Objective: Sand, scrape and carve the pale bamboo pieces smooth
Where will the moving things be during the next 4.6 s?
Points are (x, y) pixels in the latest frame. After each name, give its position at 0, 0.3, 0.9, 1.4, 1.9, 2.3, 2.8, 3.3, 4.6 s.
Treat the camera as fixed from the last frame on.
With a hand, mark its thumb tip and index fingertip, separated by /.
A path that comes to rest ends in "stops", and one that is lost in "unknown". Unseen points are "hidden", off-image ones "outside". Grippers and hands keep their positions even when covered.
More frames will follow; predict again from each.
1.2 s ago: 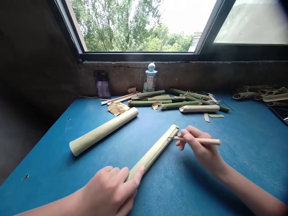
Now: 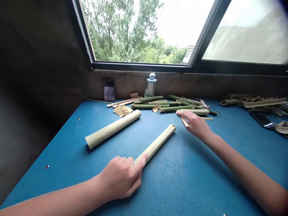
pale bamboo piece: (155, 146) (152, 146) (148, 152) (149, 152) (150, 151) (149, 150) (147, 146) (147, 144) (150, 146)
wooden-handled carving knife: (184, 120) (164, 120) (157, 117) stops
tan sandpaper sheet: (122, 110) (122, 110) (116, 111) (116, 113) (162, 130) (161, 134) (148, 137) (157, 130) (165, 120)
left hand: (137, 172)/(147, 155) (138, 175)/(145, 156) (138, 179)/(144, 157) (138, 179)/(144, 157) (139, 180)/(144, 157) (138, 179)/(144, 158) (135, 171)/(140, 155) (135, 167)/(137, 155) (136, 172)/(138, 157)
right hand: (180, 119)/(174, 116) (154, 110)/(147, 106) (113, 113)/(116, 110) (110, 115)/(113, 110) (163, 125)/(160, 129) (157, 149)/(152, 125) (146, 147)/(138, 142) (154, 141)/(146, 133) (161, 128)/(157, 124)

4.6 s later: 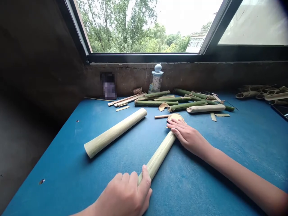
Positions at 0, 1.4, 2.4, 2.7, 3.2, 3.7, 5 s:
pale bamboo piece: (161, 154) (167, 159) (181, 155) (171, 158) stops
tan sandpaper sheet: (176, 120) (165, 140) (163, 154) (169, 137) (163, 143) (179, 123) (182, 122)
left hand: (147, 188)/(147, 169) (159, 200)/(157, 183) (108, 85)/(105, 75) (102, 86)/(100, 77) (106, 85)/(102, 75) (107, 97)/(102, 87) (102, 100)/(107, 99)
right hand: (172, 130)/(166, 124) (174, 159)/(159, 150) (177, 195)/(157, 178) (173, 162)/(159, 152) (171, 169)/(155, 157) (176, 143)/(165, 137) (178, 141)/(166, 135)

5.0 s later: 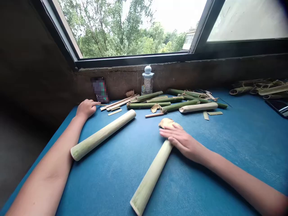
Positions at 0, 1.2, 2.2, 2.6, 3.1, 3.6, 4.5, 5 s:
tan sandpaper sheet: (169, 125) (162, 131) (169, 127) (169, 125) (164, 131) (157, 140) (168, 126) (154, 148)
left hand: (94, 106)/(99, 104) (96, 107)/(102, 103) (94, 106)/(99, 101) (93, 105)/(97, 98) (95, 106)/(100, 98) (99, 105)/(102, 99) (105, 103)/(104, 96) (106, 103)/(104, 94)
right hand: (166, 145)/(155, 139) (165, 153)/(153, 147) (166, 146)/(156, 140) (168, 142)/(158, 136) (167, 150)/(156, 143) (165, 167)/(150, 159) (167, 148)/(156, 142) (164, 177)/(148, 166)

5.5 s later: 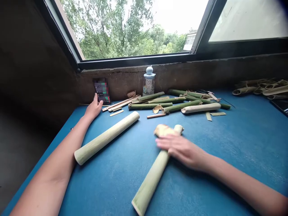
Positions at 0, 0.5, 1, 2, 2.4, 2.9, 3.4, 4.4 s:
pale bamboo piece: (160, 164) (159, 161) (158, 165) (167, 153) (166, 153) (168, 152) (165, 153) (170, 154)
tan sandpaper sheet: (165, 131) (173, 120) (154, 146) (169, 125) (166, 128) (155, 143) (163, 130) (177, 120)
left hand: (102, 101)/(95, 93) (100, 103)/(101, 97) (100, 104)/(100, 95) (99, 103)/(98, 94) (100, 101)/(95, 91) (99, 94)/(95, 83) (100, 95)/(95, 84) (97, 97)/(95, 85)
right hand: (168, 156)/(155, 148) (171, 138)/(161, 132) (165, 164)/(152, 158) (170, 142)/(160, 136) (170, 144)/(159, 138) (158, 167)/(146, 161) (165, 149)/(155, 144) (177, 130)/(169, 128)

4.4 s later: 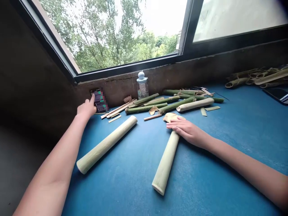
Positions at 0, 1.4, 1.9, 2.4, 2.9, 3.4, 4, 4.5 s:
pale bamboo piece: (169, 153) (169, 151) (172, 155) (167, 150) (162, 146) (159, 137) (154, 142) (156, 144)
tan sandpaper sheet: (172, 119) (169, 124) (147, 169) (160, 138) (169, 118) (175, 111) (150, 136) (148, 137)
right hand: (173, 128)/(166, 128) (171, 134)/(164, 133) (162, 188)/(148, 183) unknown

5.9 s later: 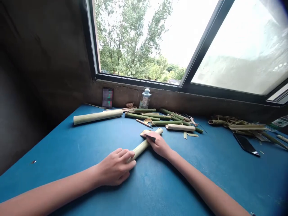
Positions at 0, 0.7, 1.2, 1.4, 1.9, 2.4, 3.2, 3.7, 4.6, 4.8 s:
pale bamboo piece: (144, 145) (147, 142) (142, 148) (142, 149) (143, 150) (145, 146) (145, 149) (147, 150) (148, 147) (146, 150)
thick pale bamboo tube: (98, 116) (98, 116) (98, 116) (98, 116) (98, 116) (101, 118) (107, 120) (137, 109) stops
tan sandpaper sheet: (148, 135) (140, 141) (144, 141) (144, 142) (145, 140) (136, 149) (147, 139) (153, 137) (134, 155) (150, 138)
left hand: (128, 168)/(135, 164) (132, 160)/(150, 172) unknown
right hand: (146, 138)/(141, 135) (142, 150)/(135, 143) (145, 146)/(137, 142) (145, 146)/(137, 142) (142, 153)/(137, 144) (136, 162)/(129, 153) (146, 148)/(140, 141) (151, 144)/(146, 138) (139, 169)/(130, 154) (149, 149)/(142, 140)

